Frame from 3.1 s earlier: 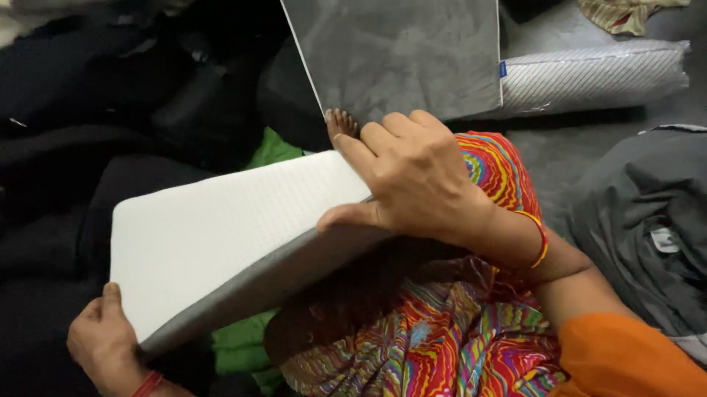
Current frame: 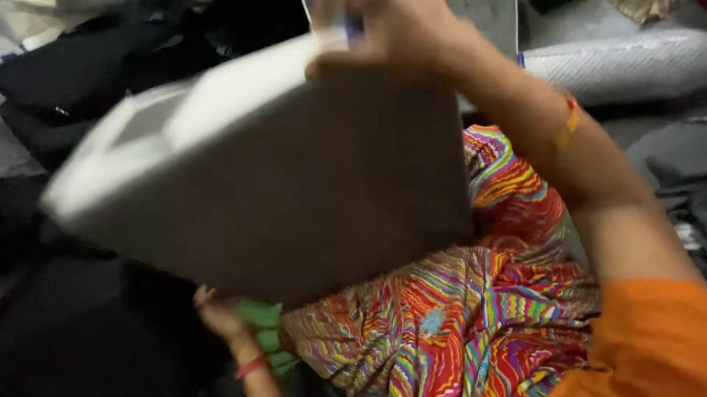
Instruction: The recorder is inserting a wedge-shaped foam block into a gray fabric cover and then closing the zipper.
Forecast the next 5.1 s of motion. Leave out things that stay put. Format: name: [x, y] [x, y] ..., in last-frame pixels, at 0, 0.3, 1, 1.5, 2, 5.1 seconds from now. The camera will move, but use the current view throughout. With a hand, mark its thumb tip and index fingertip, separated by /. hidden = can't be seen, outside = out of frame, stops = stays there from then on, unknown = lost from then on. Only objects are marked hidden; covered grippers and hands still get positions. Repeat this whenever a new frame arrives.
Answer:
gray and white covered wedge cushion: [282, 171] [276, 219] [277, 232] [281, 216] [262, 220] [310, 249]
left hand: [206, 297]/[206, 288] [178, 287]/[169, 269] [135, 284]/[148, 280] [178, 229]/[174, 199] [408, 183]/[400, 147] unknown
right hand: [323, 96]/[330, 57] [309, 227]/[321, 166] [316, 232]/[322, 154] [384, 231]/[352, 156] [381, 190]/[375, 149] [423, 343]/[375, 309]

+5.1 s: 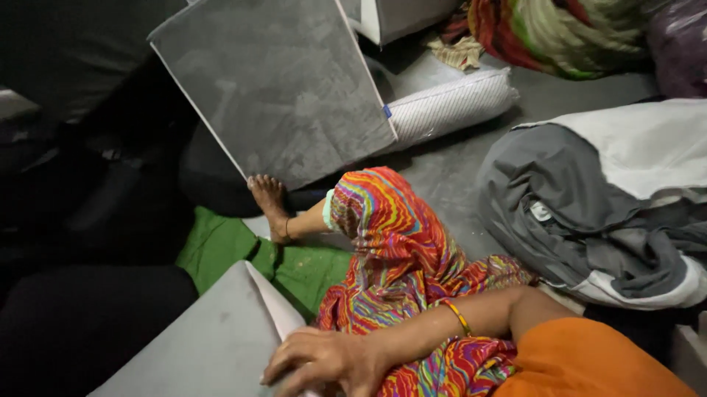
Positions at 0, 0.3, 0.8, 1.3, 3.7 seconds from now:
gray and white covered wedge cushion: [204, 358] [196, 373] [220, 395] [218, 389] [261, 337]
right hand: outside/[292, 395] outside/[245, 385] outside outside unknown

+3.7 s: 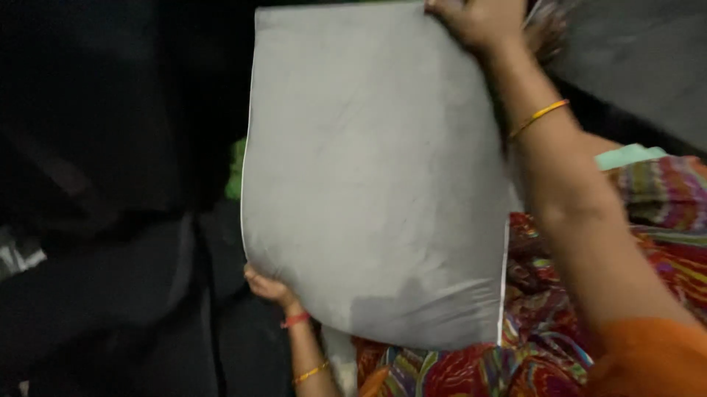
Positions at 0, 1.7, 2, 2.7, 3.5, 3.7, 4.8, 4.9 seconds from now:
gray and white covered wedge cushion: [373, 171] [384, 202] [388, 205] [362, 191] [344, 184] [337, 184] [359, 177] [363, 176]

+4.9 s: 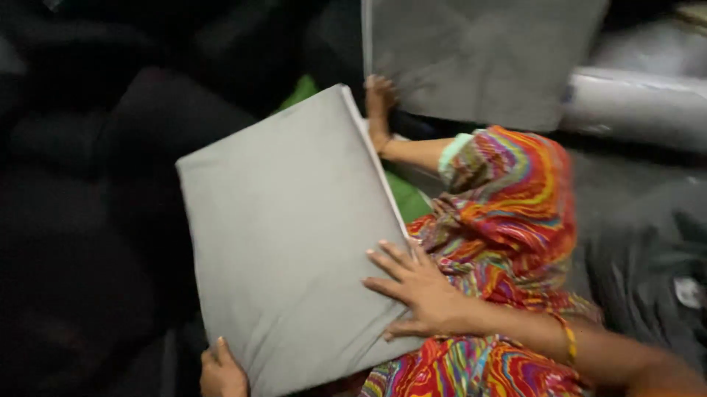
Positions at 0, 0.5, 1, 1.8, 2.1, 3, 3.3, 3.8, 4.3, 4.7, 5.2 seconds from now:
gray and white covered wedge cushion: [298, 243] [295, 224] [282, 218] [289, 230] [286, 223] [255, 213] [265, 203] [245, 229] [235, 234] [231, 181] [240, 136]
left hand: [220, 338]/[213, 352] [192, 363]/[180, 358] [115, 372]/[97, 358] [90, 395]/[86, 359] [80, 373]/[81, 355] [53, 353]/[68, 360] [335, 216]/[331, 205] [371, 210]/[364, 199] [327, 246]/[308, 237] [85, 127]/[30, 91] [84, 119]/[85, 123]
right hand: [386, 339]/[365, 279] [390, 281]/[391, 203] [379, 192]/[375, 154] [392, 248]/[409, 162] [406, 223]/[404, 168] [342, 209]/[352, 140] [397, 158]/[349, 125] [370, 187]/[335, 128] [302, 209]/[305, 143] [183, 150]/[179, 30] [380, 179]/[404, 118]

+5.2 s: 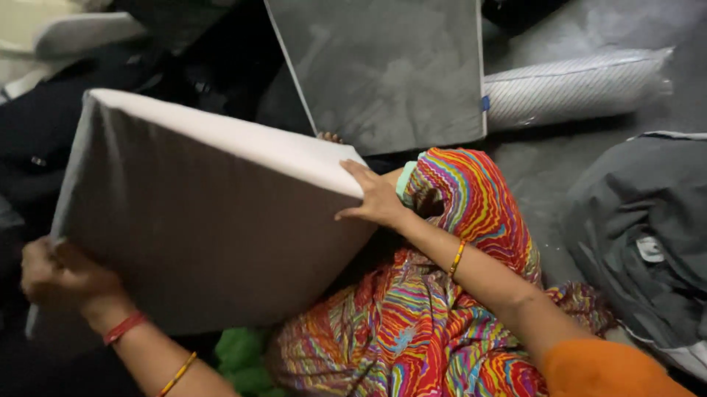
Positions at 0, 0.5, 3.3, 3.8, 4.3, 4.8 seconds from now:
gray and white covered wedge cushion: [199, 221] [190, 226] [185, 238] [198, 231] stops
left hand: [59, 248]/[64, 249] [38, 273]/[60, 286] unknown
right hand: [337, 220]/[340, 163] [343, 220]/[342, 166] [344, 222]/[340, 167] [351, 214]/[348, 163] stops

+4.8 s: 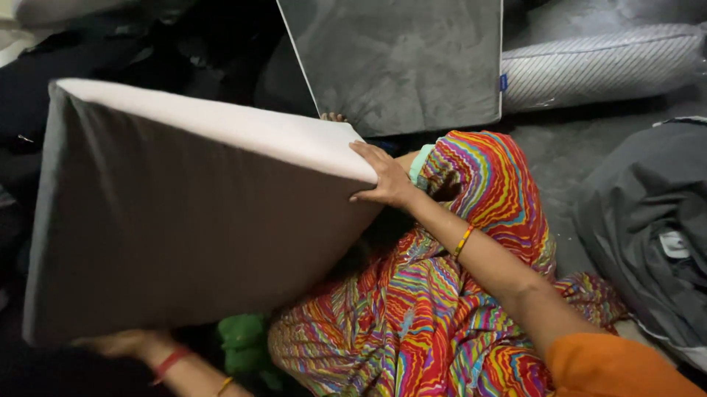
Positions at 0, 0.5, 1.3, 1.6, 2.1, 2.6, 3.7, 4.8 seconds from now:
left hand: [68, 347]/[78, 322] [228, 313]/[228, 299] [251, 292]/[256, 273] [249, 292]/[255, 275] [243, 295]/[250, 277] [244, 291]/[252, 272] [253, 288]/[258, 273] [253, 290]/[257, 273]

